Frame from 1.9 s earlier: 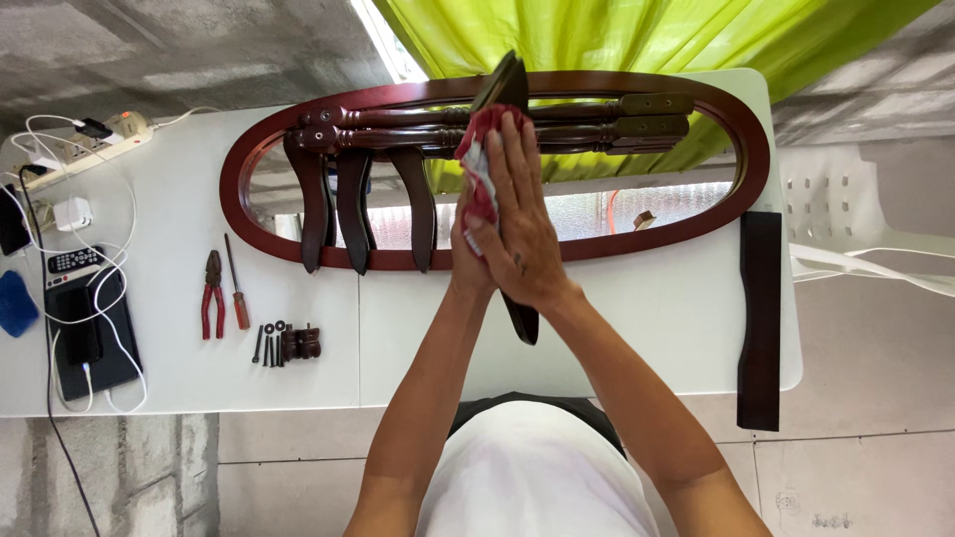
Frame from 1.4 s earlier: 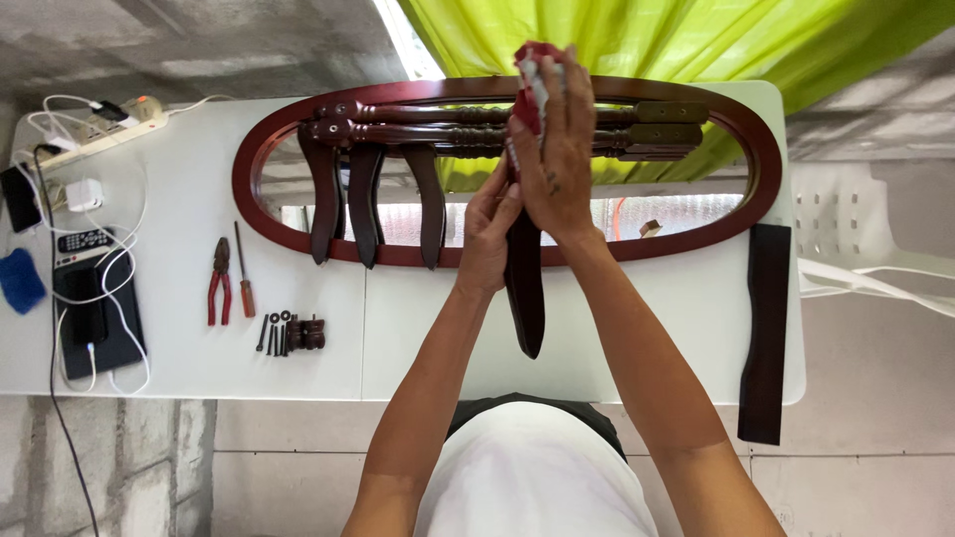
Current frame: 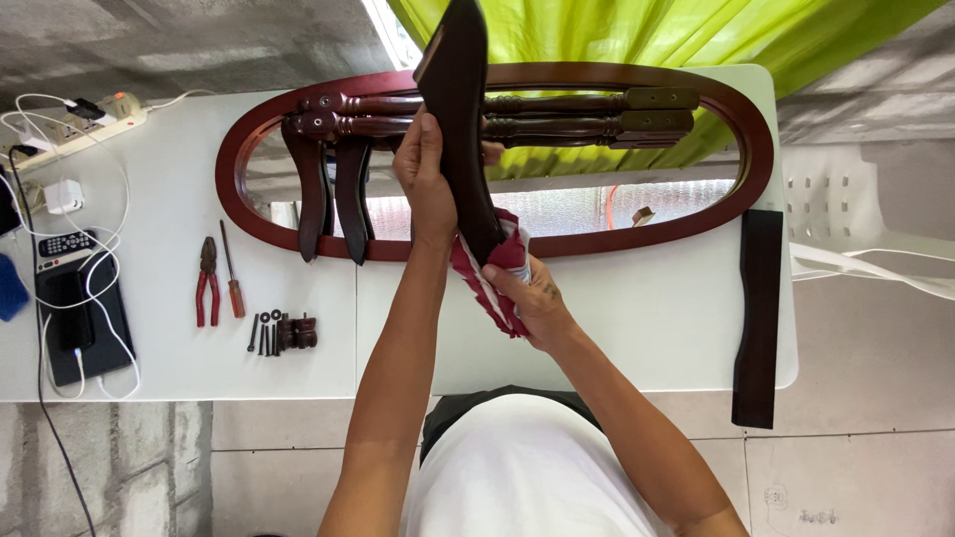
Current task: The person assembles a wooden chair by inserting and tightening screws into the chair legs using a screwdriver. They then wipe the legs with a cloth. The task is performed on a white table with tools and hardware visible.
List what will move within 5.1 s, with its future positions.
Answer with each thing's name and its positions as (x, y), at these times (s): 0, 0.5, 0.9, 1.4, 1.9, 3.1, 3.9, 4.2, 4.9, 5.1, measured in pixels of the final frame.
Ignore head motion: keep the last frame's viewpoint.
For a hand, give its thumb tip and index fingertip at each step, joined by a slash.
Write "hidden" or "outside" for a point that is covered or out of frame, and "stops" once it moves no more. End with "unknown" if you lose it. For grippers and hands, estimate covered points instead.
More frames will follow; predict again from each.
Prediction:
curved dark wooden leg: (463, 142) (445, 124) (457, 145) (501, 169) (521, 198) (479, 129) (473, 146) (473, 145) (484, 158) (498, 165)
red and white cloth: (494, 279) (491, 247) (477, 234) (500, 160) (528, 72) (507, 239) (515, 260) (510, 270) (524, 251) (532, 218)
left hand: (424, 118)/(458, 98) (456, 134)/(416, 92) (455, 145)/(430, 98) (498, 177)/(511, 151) (519, 179)/(520, 139) (487, 140)/(478, 98) (450, 133)/(489, 133) (440, 136)/(479, 129) (453, 155)/(480, 145) (469, 162)/(493, 155)
right hand: (490, 271)/(484, 261) (478, 256)/(488, 231) (465, 237)/(489, 173) (491, 151)/(517, 85) (528, 56)/(517, 38) (503, 231)/(509, 209) (488, 265)/(510, 246) (487, 270)/(495, 251) (513, 242)/(514, 229) (520, 215)/(527, 199)

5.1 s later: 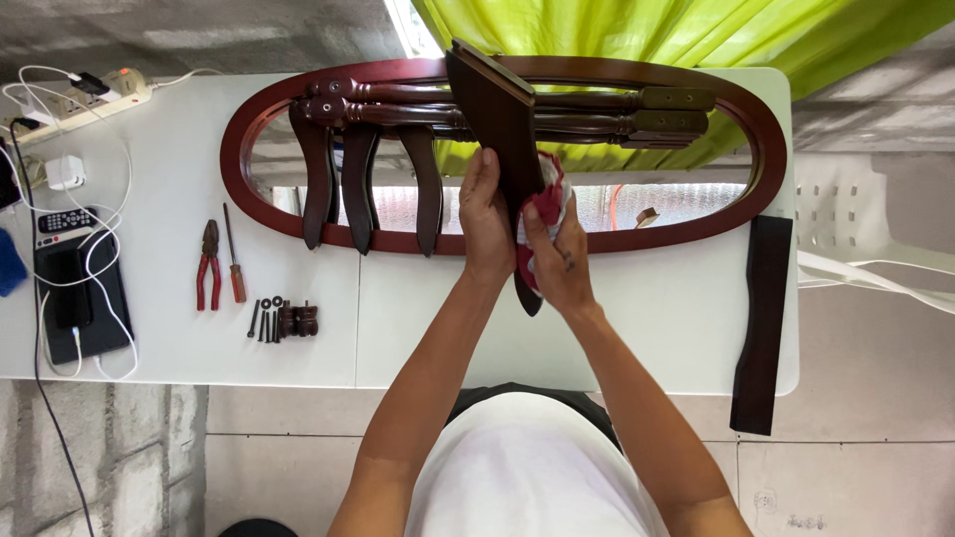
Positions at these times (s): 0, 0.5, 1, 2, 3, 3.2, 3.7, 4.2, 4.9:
curved dark wooden leg: (512, 157) (519, 166) (533, 209) (526, 154) (486, 133) (458, 129) (469, 141) (471, 148) (493, 142)
red and white cloth: (543, 212) (558, 144) (545, 121) (554, 152) (508, 281) (511, 261) (510, 266) (505, 277) (520, 275)
left hand: (483, 152)/(508, 146) (511, 169)/(537, 176) (532, 195)/(551, 190) (521, 162)/(519, 147) (468, 133)/(495, 123) (500, 134)/(481, 103) (443, 114)/(461, 107) (442, 111)/(503, 110) (467, 118)/(489, 138)
right hand: (532, 208)/(539, 193) (537, 149)/(552, 123) (520, 133)/(562, 64) (544, 145)/(539, 139) (495, 286)/(492, 275) (487, 271)/(491, 250) (486, 271)/(492, 257) (492, 291)/(495, 272) (506, 269)/(506, 257)

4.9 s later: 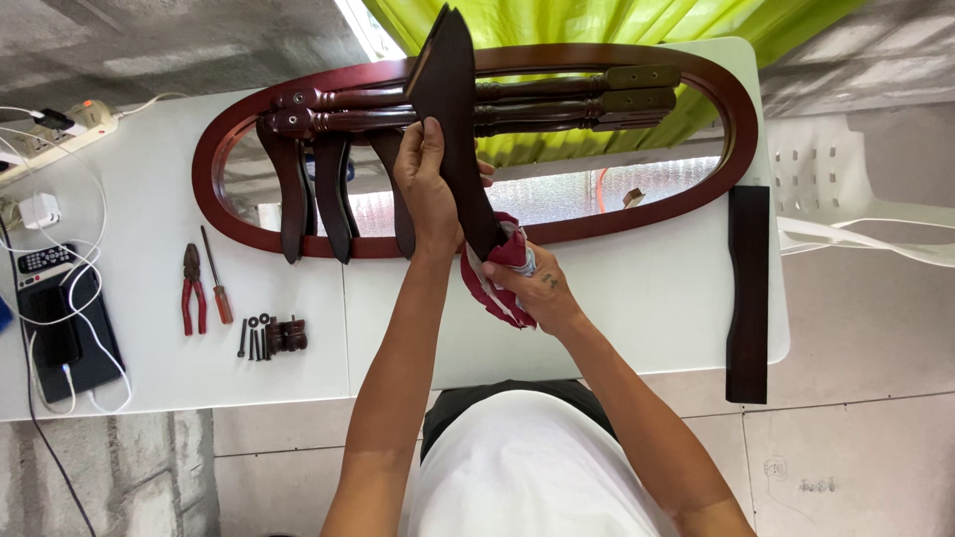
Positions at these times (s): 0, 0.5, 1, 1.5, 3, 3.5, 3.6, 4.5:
curved dark wooden leg: (457, 142) (469, 140) (471, 135) (467, 148) (477, 180) (473, 176) (474, 177) (516, 198)
red and white cloth: (500, 272) (521, 281) (525, 259) (523, 271) (515, 186) (484, 130) (458, 126) (514, 98)
left hand: (426, 120)/(452, 138) (432, 124)/(477, 143) (445, 131)/(486, 109) (422, 137)/(481, 135) (439, 176)/(480, 150) (459, 188)/(501, 179) (460, 186)/(501, 181) (540, 231)/(502, 159)
right hand: (484, 268)/(484, 255) (526, 267)/(502, 277) (500, 266)/(503, 245) (505, 274)/(508, 265) (491, 193)/(511, 160) (458, 152)/(488, 95) (460, 161)/(476, 87) (500, 107)/(513, 89)

